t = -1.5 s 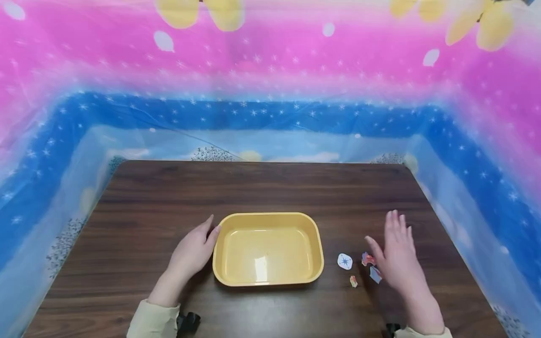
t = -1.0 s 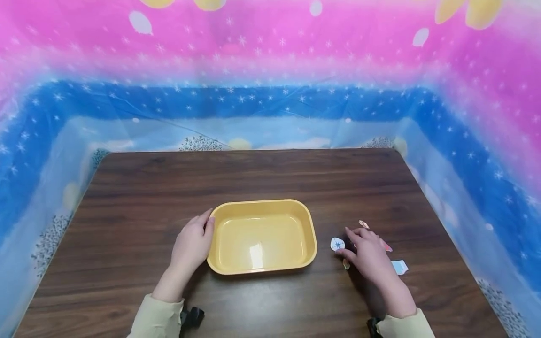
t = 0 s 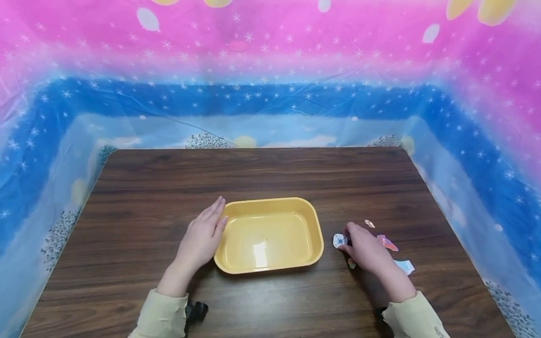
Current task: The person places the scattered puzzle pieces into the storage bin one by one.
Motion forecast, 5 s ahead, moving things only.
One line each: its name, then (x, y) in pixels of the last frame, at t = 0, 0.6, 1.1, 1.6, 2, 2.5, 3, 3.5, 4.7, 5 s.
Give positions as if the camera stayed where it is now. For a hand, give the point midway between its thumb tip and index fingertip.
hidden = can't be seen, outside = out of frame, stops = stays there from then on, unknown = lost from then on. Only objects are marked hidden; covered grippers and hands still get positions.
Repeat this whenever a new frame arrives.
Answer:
white round piece with blue star: (340, 241) (348, 217) (265, 217) (240, 226) stops
right hand: (333, 238) (344, 213) (264, 212) (240, 221) (241, 218) (267, 202) (324, 197) (353, 205) (360, 218) (360, 220)

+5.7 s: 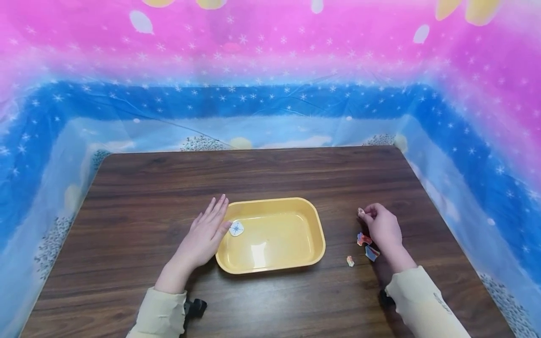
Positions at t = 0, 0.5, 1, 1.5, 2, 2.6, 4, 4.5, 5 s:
tiny narrow peach puzzle piece: (361, 210) (322, 195) (264, 219) (255, 227) stops
pink tapered puzzle piece: (380, 241) (380, 241) (380, 241) (380, 241) (380, 241) (380, 241) (382, 237) (381, 232) (335, 205)
right hand: (353, 210) (317, 194) (258, 218) (249, 225) (253, 217) (347, 206) (379, 242) (375, 234) (333, 206)

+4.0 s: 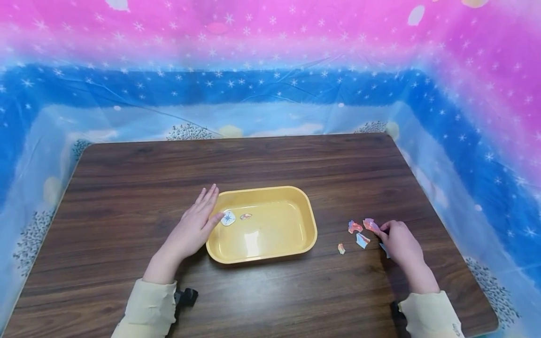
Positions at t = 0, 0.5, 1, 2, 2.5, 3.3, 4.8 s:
pink tapered puzzle piece: (372, 226) (371, 221) (326, 196) (267, 212) stops
red and purple puzzle piece: (354, 227) (354, 227) (354, 227) hidden hidden (356, 227) (333, 203)
right hand: (369, 230) (366, 223) (324, 196) (267, 204) (285, 194) (351, 225) (330, 201)

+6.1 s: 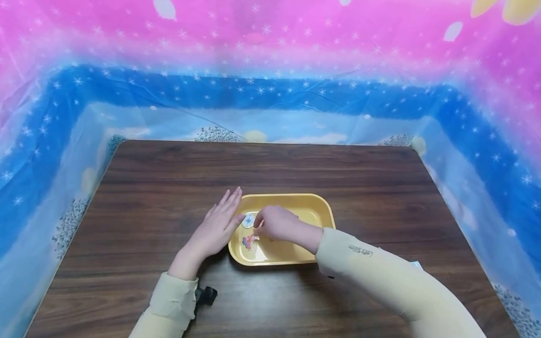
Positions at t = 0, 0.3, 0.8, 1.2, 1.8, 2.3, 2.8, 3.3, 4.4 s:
small orange and white puzzle piece: (361, 260) (361, 260) (361, 260) (362, 259) (360, 258) (355, 258) (362, 228) (308, 212) (268, 239)
right hand: (250, 228) (278, 210) (379, 216) (360, 253) (353, 256) (350, 255) (355, 224) (303, 212) (268, 233)

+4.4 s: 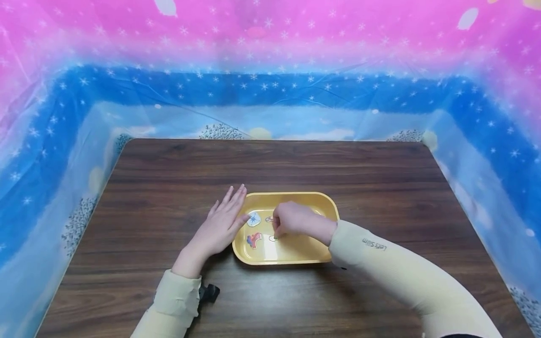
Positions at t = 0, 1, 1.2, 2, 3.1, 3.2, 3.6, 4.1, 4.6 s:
light blue piece with red edge: (394, 252) (394, 252) (394, 252) (393, 252) (389, 240) (385, 235) (333, 221) (296, 230) (291, 237)
right hand: (272, 232) (402, 232) (400, 244) (384, 252) (378, 239) (374, 234) (327, 221) (293, 230) (291, 239)

